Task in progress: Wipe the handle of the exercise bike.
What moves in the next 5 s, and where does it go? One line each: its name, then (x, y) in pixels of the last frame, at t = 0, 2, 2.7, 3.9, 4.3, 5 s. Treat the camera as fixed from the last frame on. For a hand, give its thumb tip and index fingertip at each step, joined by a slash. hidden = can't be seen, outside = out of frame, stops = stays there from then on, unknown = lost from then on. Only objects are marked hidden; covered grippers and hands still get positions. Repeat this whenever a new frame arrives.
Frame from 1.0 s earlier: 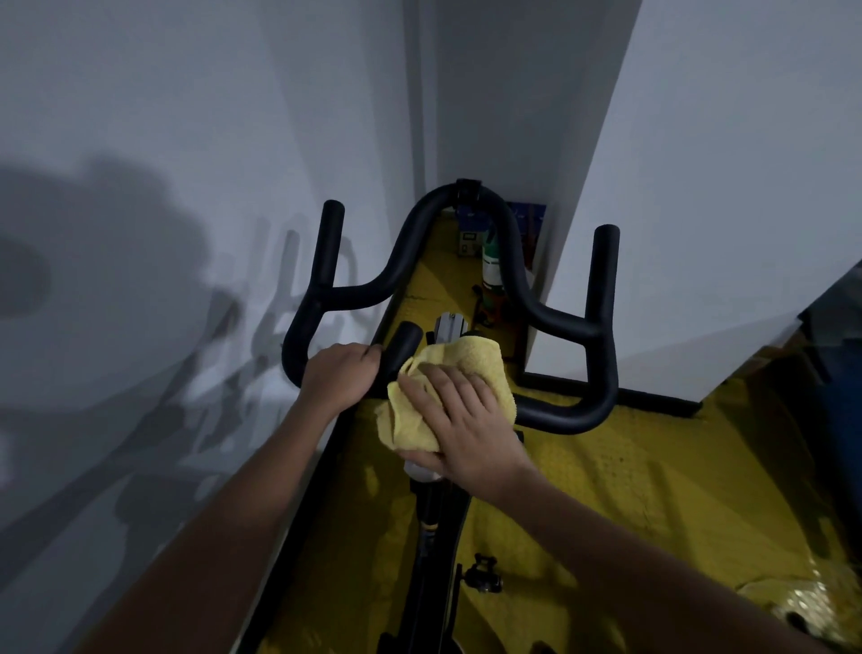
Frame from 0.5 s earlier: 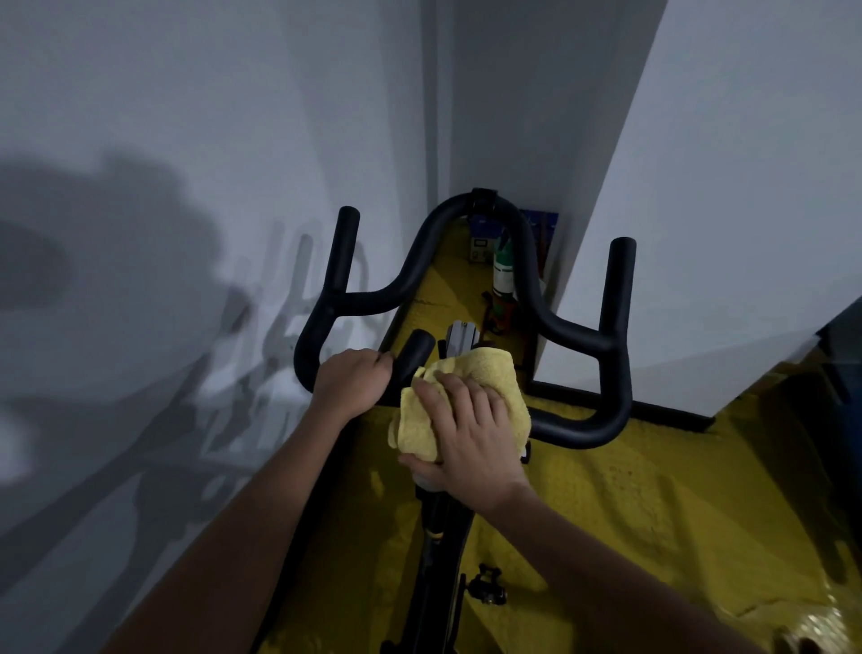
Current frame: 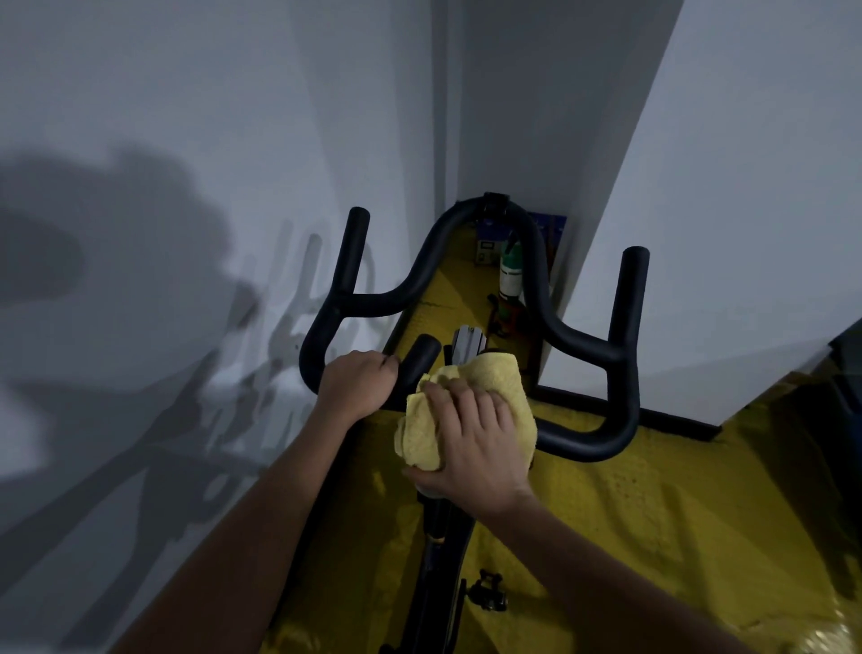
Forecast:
yellow cleaning cloth: (467, 401) (504, 410) (514, 410) (601, 392) (653, 330) (624, 277)
left hand: (388, 354)/(380, 374) (389, 354)/(381, 375) (422, 340)/(413, 371) (509, 357)/(472, 353) (511, 356)/(475, 357) (507, 353)/(482, 363)
right hand: (405, 474)/(433, 386) (495, 453)/(511, 383) (497, 412)/(521, 423) (597, 388)/(587, 369) (670, 300)/(657, 307) (614, 266)/(638, 263)

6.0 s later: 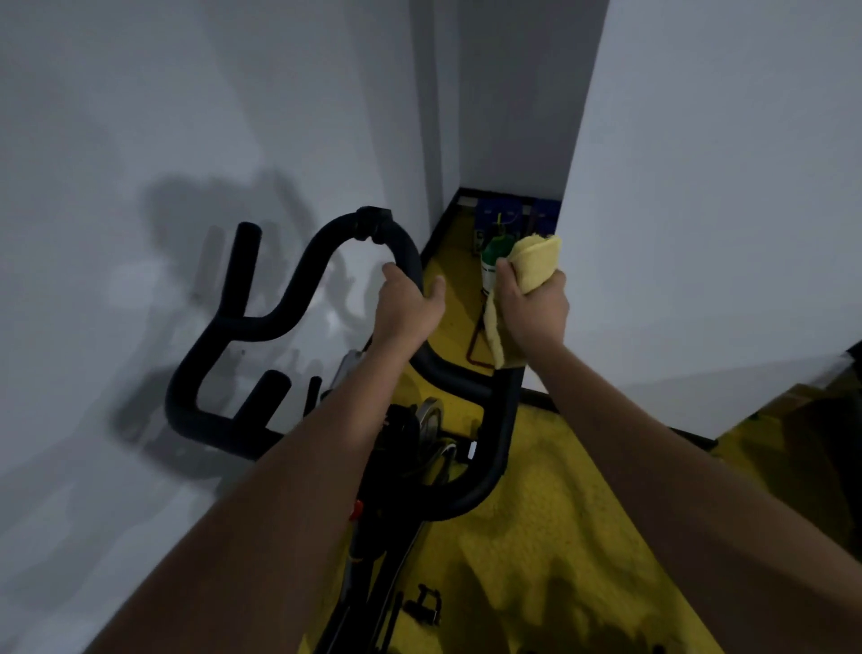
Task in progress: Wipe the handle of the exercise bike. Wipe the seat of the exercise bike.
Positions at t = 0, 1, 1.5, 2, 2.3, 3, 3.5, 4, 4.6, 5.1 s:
yellow cleaning cloth: (525, 274) (513, 330) (512, 363) (508, 397) (518, 301) (506, 417) (519, 294) (510, 389) (482, 353) (81, 325)
left hand: (437, 276)/(398, 271) (425, 274)/(413, 282) (429, 276)/(416, 284) (423, 274)/(412, 283) (424, 272)/(411, 281) (428, 278)/(415, 285) (424, 273)/(411, 279) (430, 278)/(412, 279) (397, 290)/(378, 285) outside
right hand: (505, 260)/(534, 270) (491, 312)/(516, 325) (500, 335)/(491, 364) (500, 372)/(503, 383) (501, 286)/(524, 298) (491, 395)/(501, 408) (501, 285)/(530, 291) (500, 372)/(508, 386) (462, 359)/(478, 348) (8, 300)/(75, 299)

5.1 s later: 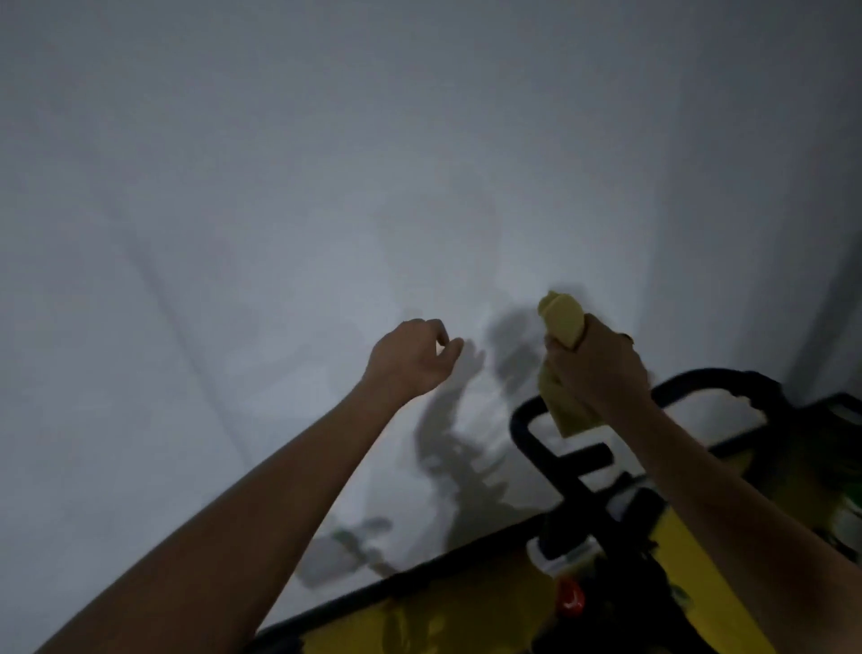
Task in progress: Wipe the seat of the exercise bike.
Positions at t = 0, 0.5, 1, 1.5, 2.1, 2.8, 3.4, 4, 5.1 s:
yellow cleaning cloth: (566, 357) (284, 397) (97, 533) (56, 640) outside (102, 607) outside outside outside
left hand: (460, 338)/(445, 347) (123, 406)/(114, 419) outside outside outside (49, 615)/(44, 632) outside outside outside
right hand: (552, 333)/(569, 344) (256, 370)/(282, 369) (64, 517)/(95, 500) (29, 621)/(74, 590) (51, 636)/(92, 611) (66, 630)/(123, 590) outside outside outside

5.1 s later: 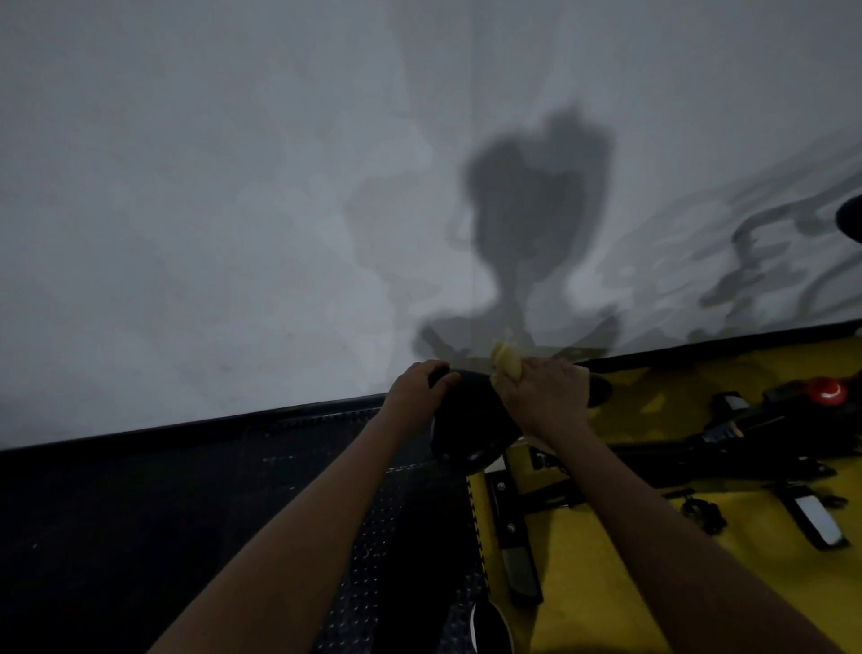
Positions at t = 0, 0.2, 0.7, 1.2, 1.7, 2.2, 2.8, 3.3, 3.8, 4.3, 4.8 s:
yellow cleaning cloth: (509, 367) (501, 395) (505, 399) (538, 389) (537, 388) (493, 420) (503, 421) (508, 384) (505, 386) (517, 398) (520, 387)
left hand: (454, 373)/(446, 364) (449, 374)/(444, 363) (449, 374)/(444, 365) (452, 375)/(443, 365) (452, 375)/(445, 368) (441, 382)/(444, 374) (445, 382)/(445, 367) (442, 384)/(449, 367) (443, 367)/(449, 370) (443, 365)/(451, 372) (442, 380)/(440, 384)
right hand: (502, 372)/(520, 385) (470, 411)/(473, 373) (473, 409)/(479, 372) (506, 419)/(513, 375) (497, 408)/(511, 367) (456, 437)/(473, 394) (518, 390)/(522, 390) (486, 388)/(519, 367) (494, 376)/(508, 370) (495, 364)/(505, 373) (510, 378)/(511, 365)

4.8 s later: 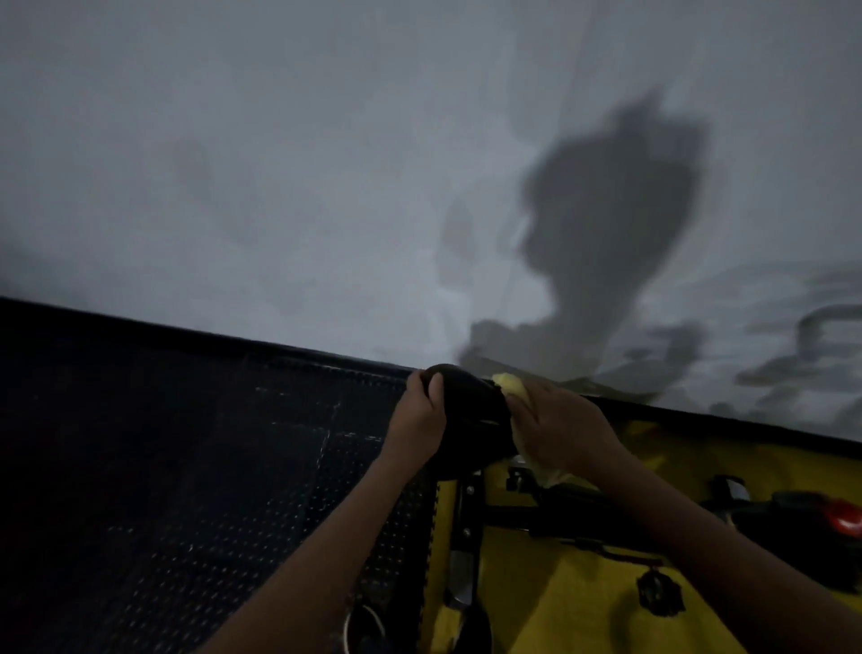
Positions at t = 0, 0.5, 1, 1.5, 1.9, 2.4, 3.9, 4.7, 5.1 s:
yellow cleaning cloth: (517, 409) (467, 396) (513, 417) (529, 421) (467, 398) (463, 397) (549, 432) (500, 417) (548, 435)
left hand: (438, 376)/(436, 379) (420, 382)/(432, 388) (404, 395)/(420, 418) (401, 400)/(412, 416) (399, 401)/(411, 415) (399, 400)/(420, 425) (415, 390)/(428, 417) stops
right hand: (509, 397)/(515, 383) (451, 362)/(446, 353) (492, 398)/(474, 373) (510, 407)/(489, 386) (451, 374)/(442, 354) (445, 373)/(442, 352) (535, 415)/(521, 401) (486, 395)/(482, 380) (535, 423)/(516, 396)

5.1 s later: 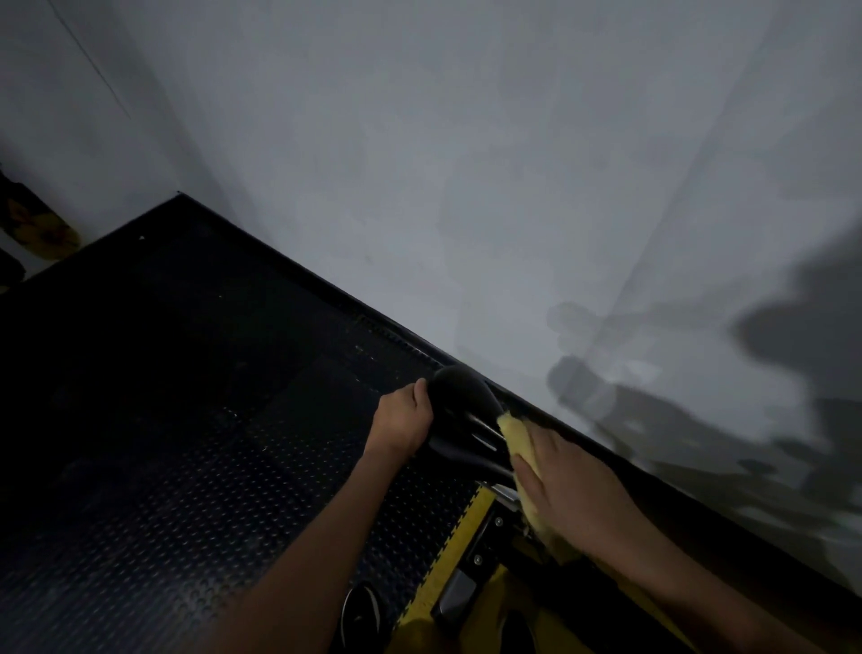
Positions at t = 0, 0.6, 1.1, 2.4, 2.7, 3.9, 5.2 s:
yellow cleaning cloth: (527, 475) (499, 453) (462, 405) (466, 416) (507, 442) (547, 457) (558, 457)
left hand: (422, 378)/(427, 412) (421, 378)/(426, 411) (419, 377)/(423, 408) (420, 379)/(427, 407) (454, 367)/(459, 370) (490, 370)/(473, 378) (495, 375)/(470, 391)
right hand: (513, 454)/(515, 424) (488, 432)/(498, 400) (452, 372)/(466, 361) (452, 383)/(469, 365) (496, 419)/(508, 425) (534, 413)/(564, 425) (549, 448)/(592, 497)

